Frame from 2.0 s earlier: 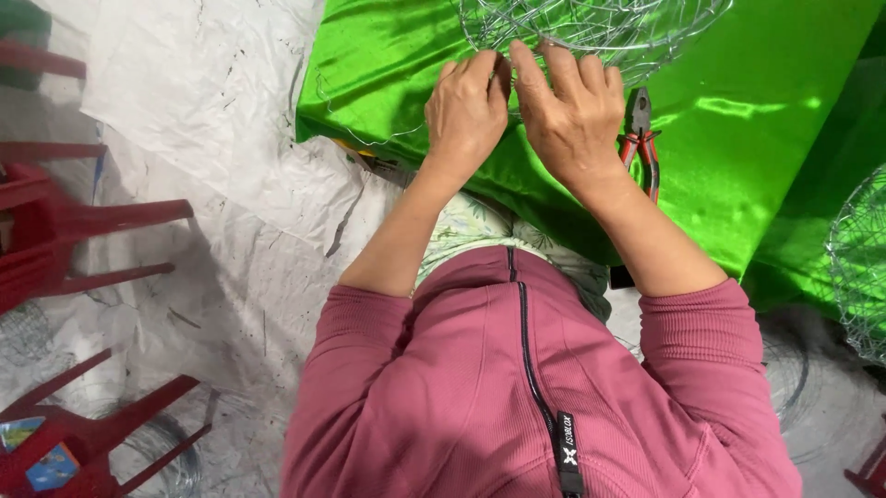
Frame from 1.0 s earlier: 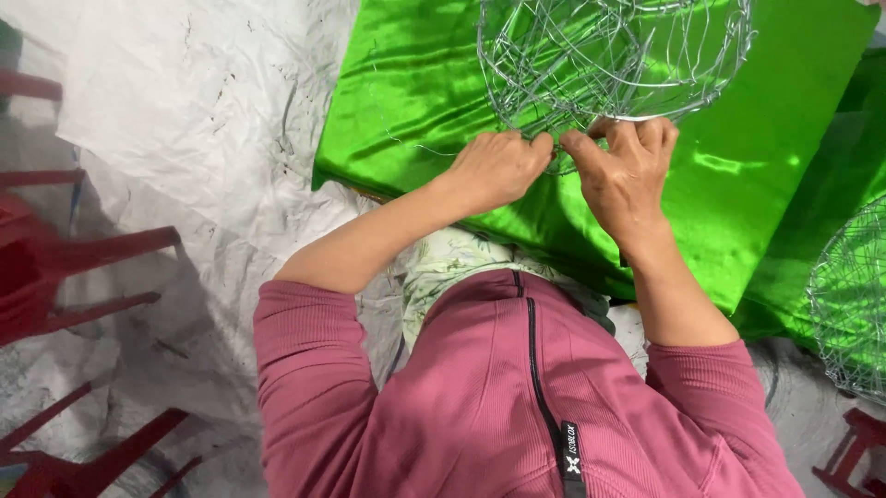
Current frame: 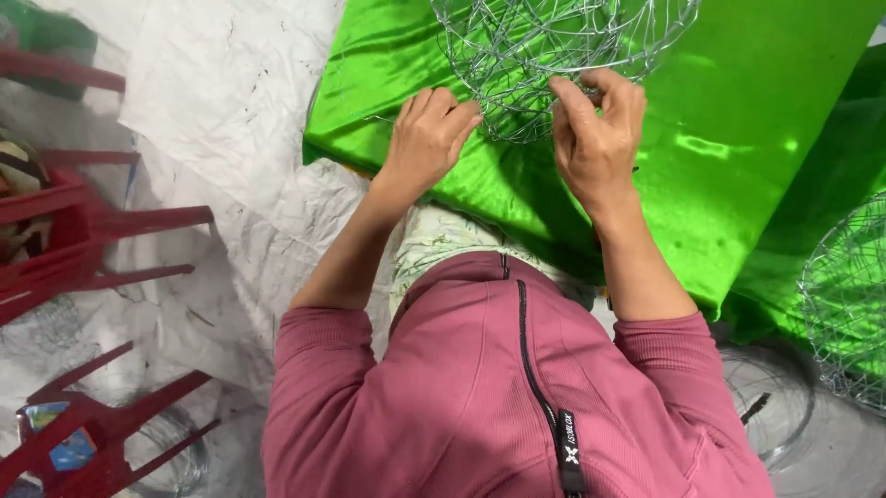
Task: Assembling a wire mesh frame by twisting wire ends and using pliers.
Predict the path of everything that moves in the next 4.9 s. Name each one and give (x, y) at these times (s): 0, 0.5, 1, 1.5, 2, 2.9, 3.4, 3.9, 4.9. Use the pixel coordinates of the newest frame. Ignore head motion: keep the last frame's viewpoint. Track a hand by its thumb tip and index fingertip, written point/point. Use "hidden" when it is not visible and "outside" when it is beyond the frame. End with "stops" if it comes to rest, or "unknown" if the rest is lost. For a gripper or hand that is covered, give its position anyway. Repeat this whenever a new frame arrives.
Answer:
round wire mesh frame: (558, 44) (553, 42) (546, 43) (522, 19) (527, 0) (516, 34) (514, 30) (538, 45) (564, 48)
left hand: (479, 116)/(474, 107) (493, 108)/(485, 97) (476, 72)/(462, 77) (432, 32)/(434, 25) (416, 9)/(414, 12) (403, 0)/outside outside (449, 52)/outside (569, 141)/(586, 125)
right hand: (566, 93)/(558, 78) (542, 96)/(532, 94) (644, 80)/(676, 45) (616, 46)/(621, 21) (581, 78)/(601, 53) (515, 139)/(526, 120) (514, 148)/(522, 123) (650, 127)/(634, 128) (619, 192)/(645, 159)

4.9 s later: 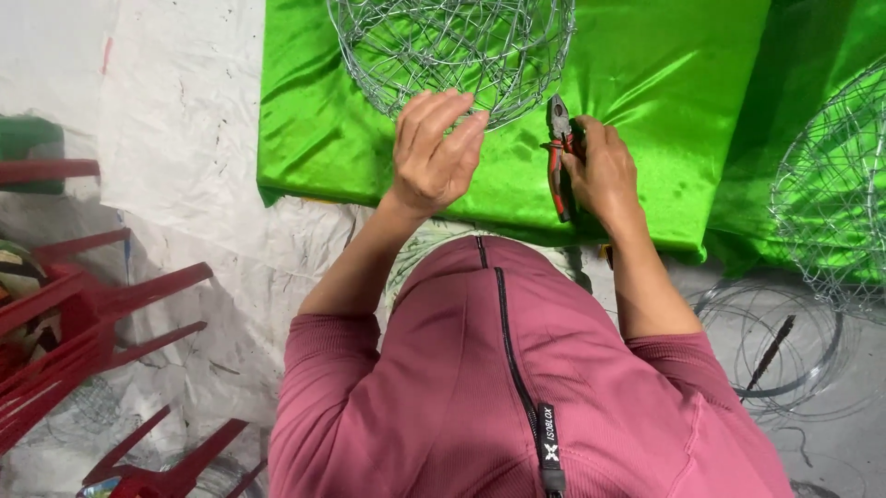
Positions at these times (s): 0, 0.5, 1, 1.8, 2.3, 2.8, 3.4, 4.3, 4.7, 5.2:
round wire mesh frame: (451, 44) (452, 50) (451, 57) (445, 44) (408, 35) (395, 19) (444, 52) (450, 71) (450, 70) (444, 73)
red-handled pliers: (562, 149) (573, 146) (576, 176) (616, 158) (610, 142) (593, 135) (527, 139) (519, 150) (518, 147) (518, 136)
left hand: (478, 134)/(486, 116) (480, 146)/(487, 133) (572, 184)/(558, 144) (569, 120)/(561, 86) (520, 55)/(495, 16) (457, 46)/(404, 17) (424, 93)/(396, 69) (437, 112)/(402, 100) (437, 108)/(403, 98) (417, 103)/(392, 98)
right hand: (566, 160)/(581, 122) (584, 160)/(593, 120) (576, 191)/(573, 158) (578, 192)/(581, 155) (586, 185)/(580, 135) (578, 186)/(565, 129) (531, 190)/(509, 144) (530, 191)/(509, 165) (531, 188)/(510, 161) (540, 178)/(531, 157)

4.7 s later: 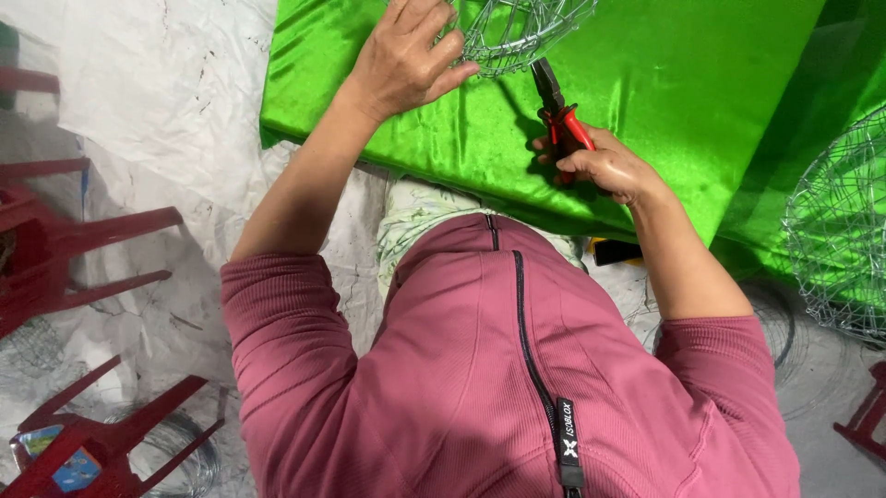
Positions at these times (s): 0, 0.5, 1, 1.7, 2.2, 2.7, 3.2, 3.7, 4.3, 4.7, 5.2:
round wire mesh frame: (501, 22) (496, 25) (495, 22) (490, 30) (491, 27) (486, 19) stops
red-handled pliers: (561, 119) (564, 107) (563, 92) (546, 124) (541, 120) (564, 122) (580, 118) (569, 117) (564, 123) (560, 123) (566, 129)
left hand: (480, 64)/(448, 45) (462, 54)/(437, 42) (442, 55)/(424, 50) (465, 51)/(431, 55) (480, 51)/(444, 51) (496, 69)/(469, 59) (505, 70)/(480, 65) (503, 73)/(478, 67) (502, 80)/(475, 75) (500, 84)/(479, 77) (505, 73)/(476, 71)
right hand: (561, 166)/(541, 135) (572, 157)/(564, 134) (578, 137)/(566, 110) (554, 166)/(535, 145) (545, 162)/(527, 130) (567, 162)/(548, 151) (585, 159)/(568, 156) (569, 157)/(555, 133) (561, 157)/(566, 149) (563, 160)/(568, 142) (560, 169)/(550, 139)

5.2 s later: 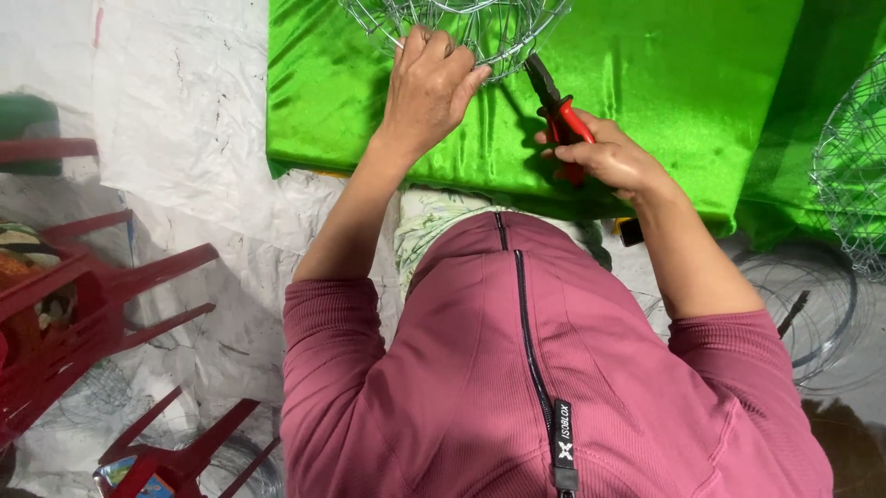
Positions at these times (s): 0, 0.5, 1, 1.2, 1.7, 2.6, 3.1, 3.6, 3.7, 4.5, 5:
round wire mesh frame: (457, 22) (460, 20) (466, 1) outside outside (467, 18) (468, 16) outside outside outside outside
red-handled pliers: (559, 113) (605, 90) (579, 82) (616, 68) (618, 58) (587, 78) hidden hidden hidden (573, 93) (573, 93)
left hand: (486, 69)/(457, 72) (477, 63)/(450, 64) (459, 19)/(431, 26) (451, 19)/(424, 23) (455, 24)/(431, 29) (472, 72)/(444, 69) (469, 58)/(441, 56) (450, 8)/(424, 9) (436, 3)/outside (372, 8)/outside (373, 4)/outside
right hand: (558, 154)/(545, 126) (613, 128)/(624, 77) (583, 126)/(571, 83) (611, 109)/(602, 69) (629, 79)/(650, 34) (602, 113)/(607, 61) (551, 57)/(545, 41) (523, 24)/(521, 10) (523, 15)/(524, 8) outside outside

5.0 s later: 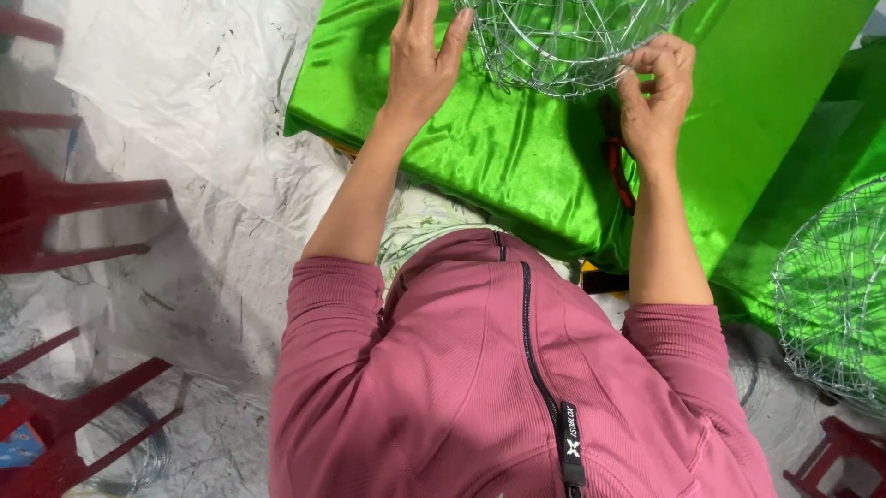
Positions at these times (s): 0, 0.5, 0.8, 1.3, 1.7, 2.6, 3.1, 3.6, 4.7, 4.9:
round wire mesh frame: (568, 36) (559, 42) (556, 47) (559, 45) (562, 50) (569, 47) (559, 52) stops
red-handled pliers: (616, 158) (616, 158) (626, 143) (624, 144) (628, 145) (631, 142) (633, 142) (666, 142) (832, 125) (800, 92)
green satin cloth: (561, 113) (561, 113) (561, 113) (561, 113) (561, 113) (561, 113) (561, 113) (561, 113) (561, 113) (572, 133)
left hand: (466, 13)/outside (488, 42)/outside (522, 96)/outside (524, 68)/outside (508, 54)/outside (525, 68)/outside (506, 57)/outside (514, 80)/outside (582, 164)/(601, 156) (576, 158)/(603, 144)
right hand: (633, 70)/(631, 64) (649, 106)/(655, 80) (615, 186)/(651, 155) (617, 193)/(653, 148) (620, 188)/(655, 156) (621, 183)/(658, 154) (621, 182)/(655, 150) (641, 172)/(654, 154) (784, 156)/(807, 131) (787, 113)/(806, 98)

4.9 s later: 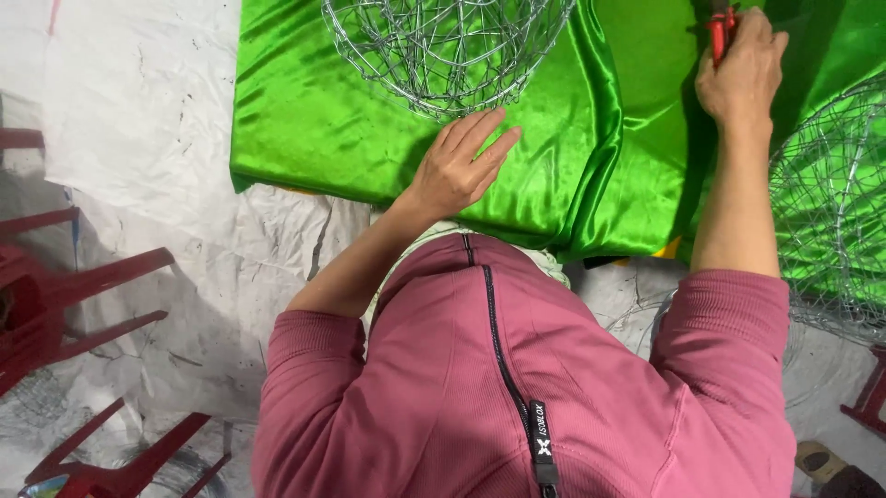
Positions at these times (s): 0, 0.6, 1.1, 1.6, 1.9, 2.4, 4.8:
round wire mesh frame: (447, 47) (447, 47) (447, 47) (447, 47) (447, 47) (446, 57) (466, 33)
red-handled pliers: (721, 25) (736, 29) (719, 106) (731, 105) (693, 101) (584, 35) (628, 108)
green satin cloth: (501, 122) (504, 121) (499, 122) (482, 129) (469, 136) stops
left hand: (500, 150)/(517, 132) (487, 143)/(500, 127) (453, 169)/(459, 152) (320, 150)/(292, 121) (415, 145)/(400, 120) (420, 103)/(398, 62) outside/(385, 23)
right hand: (724, 46)/(738, 27) (724, 57)/(748, 37) (719, 119)/(735, 108) (729, 125)/(744, 102) (675, 113)/(676, 93) (604, 3)/(575, 7) (625, 133)/(596, 106)

